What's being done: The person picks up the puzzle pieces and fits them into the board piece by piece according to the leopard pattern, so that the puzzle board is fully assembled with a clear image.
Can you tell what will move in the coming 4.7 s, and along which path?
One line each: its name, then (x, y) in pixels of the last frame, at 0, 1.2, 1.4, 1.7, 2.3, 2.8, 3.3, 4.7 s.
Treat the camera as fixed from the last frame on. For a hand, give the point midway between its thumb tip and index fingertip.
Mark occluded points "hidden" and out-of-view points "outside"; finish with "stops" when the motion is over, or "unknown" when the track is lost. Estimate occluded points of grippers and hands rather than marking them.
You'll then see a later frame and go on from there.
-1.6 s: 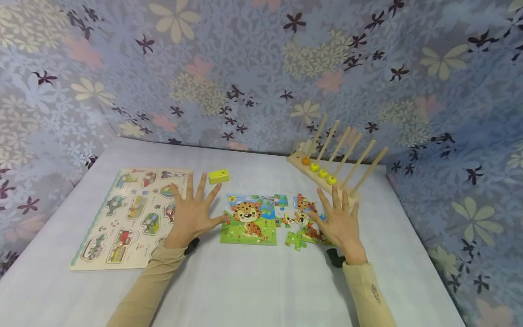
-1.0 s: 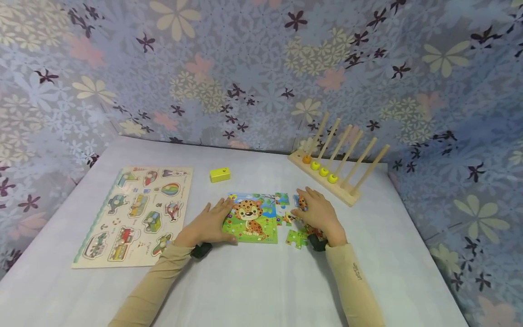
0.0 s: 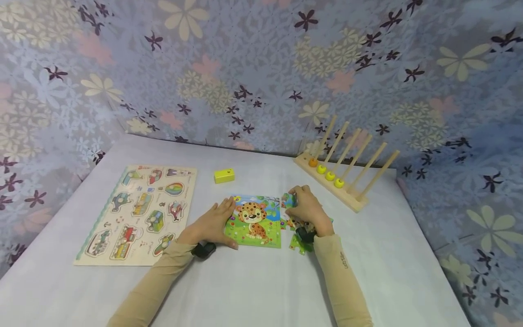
blue puzzle corner piece with tree branch: (288, 201) (274, 203) stops
puzzle piece with leopard forehead and sky: hidden hidden hidden hidden (308, 205) (297, 205) (265, 204) (256, 203)
right hand: (294, 201) (280, 201) (282, 199) (296, 191) (307, 207) (299, 200) (273, 195) (267, 201)

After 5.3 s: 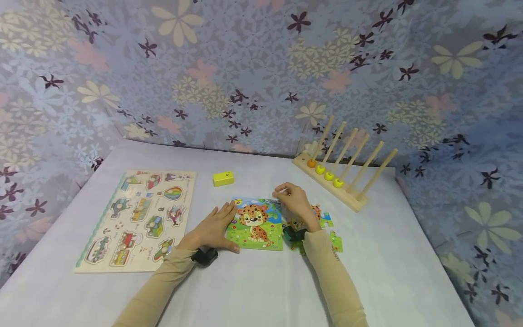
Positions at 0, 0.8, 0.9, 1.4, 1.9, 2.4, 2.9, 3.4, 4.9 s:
blue puzzle corner piece with yellow butterfly: (324, 216) (315, 208) (315, 205) (290, 196) (245, 204) stops
puzzle piece with leopard face: (305, 223) (305, 223) (305, 223) (305, 223) (305, 223) (305, 223) (305, 223) (305, 223) (278, 210)
right hand: (281, 193) (314, 208) (314, 206) (296, 190) (259, 199) (251, 203) (253, 201) (261, 200) (287, 203)

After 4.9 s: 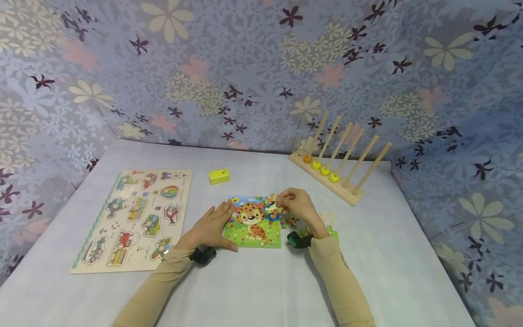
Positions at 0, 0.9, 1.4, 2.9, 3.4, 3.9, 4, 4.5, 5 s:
puzzle piece with leopard face: (274, 206) (252, 217) (252, 217) hidden hidden hidden hidden hidden (253, 218)
puzzle edge piece with flowers and leopard cheek: (288, 223) hidden hidden (250, 208) (242, 214) (240, 215) stops
right hand: (283, 199) (261, 211) (263, 210) (255, 208) (246, 214) (247, 212) (247, 212) (248, 212) (313, 201)

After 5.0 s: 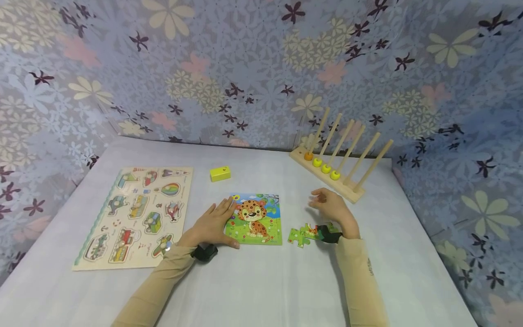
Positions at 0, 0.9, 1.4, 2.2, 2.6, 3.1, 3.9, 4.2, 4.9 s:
blue-green puzzle edge piece with plain wooden back: (321, 215) (309, 212) (310, 215) (278, 213) (274, 211) stops
right hand: (314, 199) (317, 206) (311, 208) (291, 210) (280, 204) (275, 211) stops

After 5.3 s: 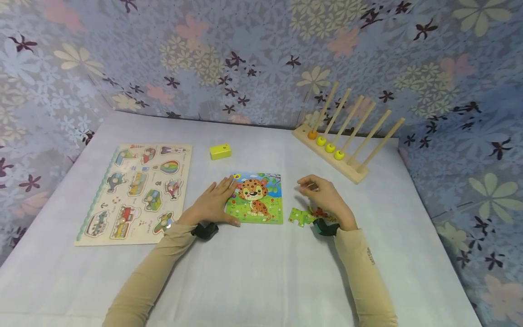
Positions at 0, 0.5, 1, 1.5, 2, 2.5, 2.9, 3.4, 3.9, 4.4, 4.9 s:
green grass puzzle corner piece: (299, 217) (298, 212) (293, 203) (255, 192) (237, 207) (236, 209) (235, 209) (236, 212) (238, 216) stops
green puzzle piece with leopard paws: (317, 213) (317, 213) (317, 213) (317, 213) (317, 213) (317, 213) (317, 213) (317, 213) (317, 213) (309, 211) (300, 186)
right hand: (303, 188) (303, 212) (298, 202) (267, 192) (242, 198) (244, 201) (245, 201) (245, 205) (296, 189) (317, 209) (304, 186)

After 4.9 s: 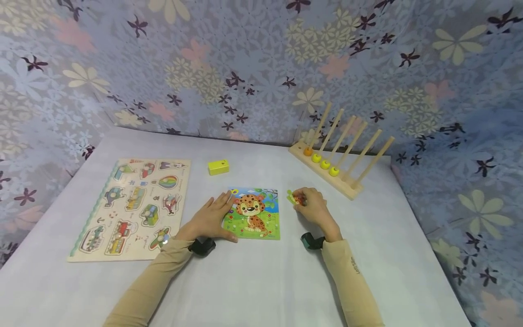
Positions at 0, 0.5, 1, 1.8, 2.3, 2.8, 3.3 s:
green puzzle piece with leopard paws: (297, 198) (297, 198) (275, 206) (255, 224) (254, 226) stops
right hand: (301, 200) (301, 195) (282, 201) (260, 221) (263, 217) (319, 202) unknown

